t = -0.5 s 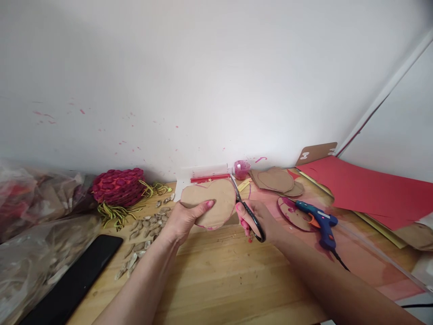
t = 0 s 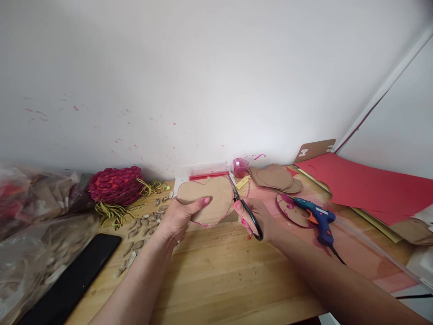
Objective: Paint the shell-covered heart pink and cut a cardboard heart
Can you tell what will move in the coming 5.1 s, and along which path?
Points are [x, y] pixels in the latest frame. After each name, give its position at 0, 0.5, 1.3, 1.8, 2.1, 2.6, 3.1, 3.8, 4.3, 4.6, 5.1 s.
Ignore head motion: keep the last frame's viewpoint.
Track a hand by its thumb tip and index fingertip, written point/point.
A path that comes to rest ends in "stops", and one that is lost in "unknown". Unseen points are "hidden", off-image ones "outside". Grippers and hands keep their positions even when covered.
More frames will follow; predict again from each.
brown cardboard heart: [207, 199] [206, 197] [205, 196] [204, 195] [204, 195] [203, 193] [201, 193] [197, 192] stops
left hand: [212, 197]/[204, 185] [207, 194]/[202, 186] [211, 193]/[203, 185] [210, 193]/[201, 184] [211, 194]/[202, 186] [211, 192]/[201, 184] [209, 192]/[198, 181] [205, 192]/[199, 182] stops
right hand: [229, 204]/[246, 217] [229, 206]/[243, 217] [229, 204]/[240, 217] [231, 204]/[242, 217] [229, 203]/[242, 216] [230, 204]/[244, 219] [228, 208]/[246, 219] [226, 211]/[245, 220] stops

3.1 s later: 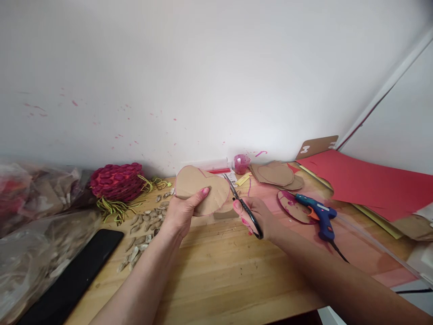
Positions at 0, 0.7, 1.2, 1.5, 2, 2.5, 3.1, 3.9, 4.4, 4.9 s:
brown cardboard heart: [202, 189] [199, 188] [197, 189] [199, 190] [199, 190] [199, 191] [200, 191] [199, 191] [216, 197] [220, 190]
black-handled scissors: [243, 205] [240, 206] [239, 205] [241, 207] [241, 207] [241, 207] [241, 207] [241, 206] [245, 196] [250, 192]
left hand: [211, 188]/[199, 178] [206, 188]/[200, 179] [204, 190]/[198, 180] [205, 191]/[200, 181] [206, 191]/[201, 182] [207, 192]/[202, 182] [207, 192]/[201, 182] [205, 192]/[200, 182] [211, 191]/[209, 192] [194, 182]/[191, 183]
right hand: [229, 204]/[247, 215] [227, 207]/[246, 216] [227, 209]/[244, 215] [228, 209]/[245, 215] [229, 209]/[245, 217] [229, 210]/[245, 218] [230, 205]/[243, 218] [228, 210]/[246, 218] [228, 206]/[238, 208] [232, 199]/[242, 203]

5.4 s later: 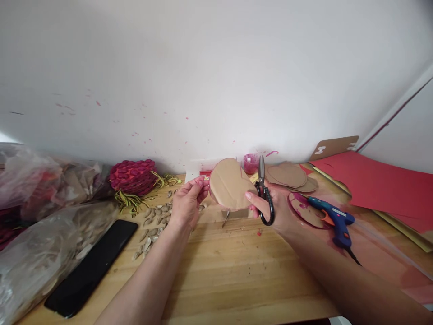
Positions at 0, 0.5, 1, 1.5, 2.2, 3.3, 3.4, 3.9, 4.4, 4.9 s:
brown cardboard heart: [231, 185] [234, 182] [233, 182] [223, 193] [213, 188] [212, 188] stops
black-handled scissors: [263, 190] [269, 187] [268, 187] [252, 197] [249, 207] [248, 207] [248, 207] [248, 207] [249, 209] [247, 211]
left hand: [205, 179]/[202, 178] [207, 179]/[206, 179] [207, 179]/[206, 181] [224, 190]/[219, 184] [216, 185]/[206, 173] [215, 185]/[207, 175] stops
right hand: [243, 194]/[255, 203] [248, 188]/[257, 203] [247, 190]/[257, 203] [235, 205]/[245, 210] [235, 210]/[248, 220] [237, 210]/[249, 221] [236, 210]/[249, 221] [238, 207]/[249, 222] [236, 211]/[253, 223] [235, 215]/[255, 225]

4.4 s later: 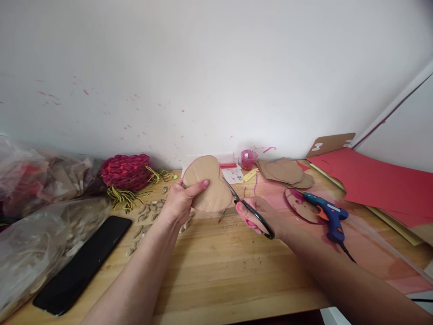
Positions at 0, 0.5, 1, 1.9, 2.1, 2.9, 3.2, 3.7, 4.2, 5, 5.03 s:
brown cardboard heart: [208, 184] [206, 185] [204, 186] [202, 187] [202, 187] [203, 184] [202, 183] [199, 174] [204, 181] [206, 190] [206, 190]
black-handled scissors: [246, 205] [244, 207] [242, 210] [240, 212] [238, 212] [240, 210] [238, 208] [237, 209] [247, 206] [244, 221] [243, 220]
left hand: [210, 181]/[204, 174] [209, 181]/[203, 174] [208, 183]/[202, 173] [207, 184]/[201, 175] [207, 183]/[201, 175] [207, 183]/[202, 174] [205, 179]/[201, 173] [199, 172]/[184, 163] [201, 178]/[195, 169] [205, 186]/[202, 166] [206, 186]/[202, 166]
right hand: [233, 207]/[250, 219] [231, 211]/[252, 221] [229, 216]/[248, 223] [226, 216]/[246, 224] [225, 219]/[245, 225] [227, 215]/[247, 220] [226, 215]/[241, 221] [225, 217]/[246, 221] [236, 216]/[250, 218] [232, 230]/[256, 225] [232, 232]/[256, 225]

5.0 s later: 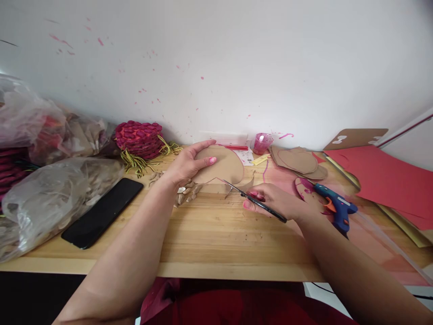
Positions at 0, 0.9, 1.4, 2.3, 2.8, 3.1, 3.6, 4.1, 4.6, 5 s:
left hand: [219, 160]/[216, 141] [220, 164]/[218, 145] [221, 164]/[219, 147] stops
right hand: [239, 206]/[263, 204] [238, 208]/[260, 205] [238, 210]/[259, 207] [237, 212]/[258, 209] [236, 213]/[257, 211] [235, 210]/[254, 212] stops

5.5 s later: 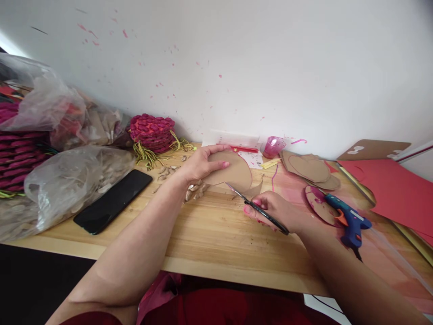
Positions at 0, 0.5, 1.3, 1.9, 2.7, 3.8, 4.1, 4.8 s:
brown cardboard heart: [227, 169] [226, 169] [228, 165] [239, 167] [237, 163] [251, 164] [256, 176] [242, 137]
black-handled scissors: [254, 207] [252, 206] [256, 206] [268, 171] [279, 170] [283, 171] [284, 171] [294, 166]
left hand: [232, 164]/[232, 150] [232, 165]/[232, 151] [231, 159]/[227, 146] [243, 165]/[226, 151] [242, 161]/[234, 153] [248, 169]/[240, 165] [244, 175]/[250, 178] [234, 152]/[222, 153]
right hand: [241, 213]/[262, 217] [240, 214]/[263, 217] [246, 213]/[268, 216] [252, 172]/[252, 178] [262, 173]/[261, 175] [268, 168]/[264, 174] [279, 166]/[263, 175] [285, 160]/[278, 172]

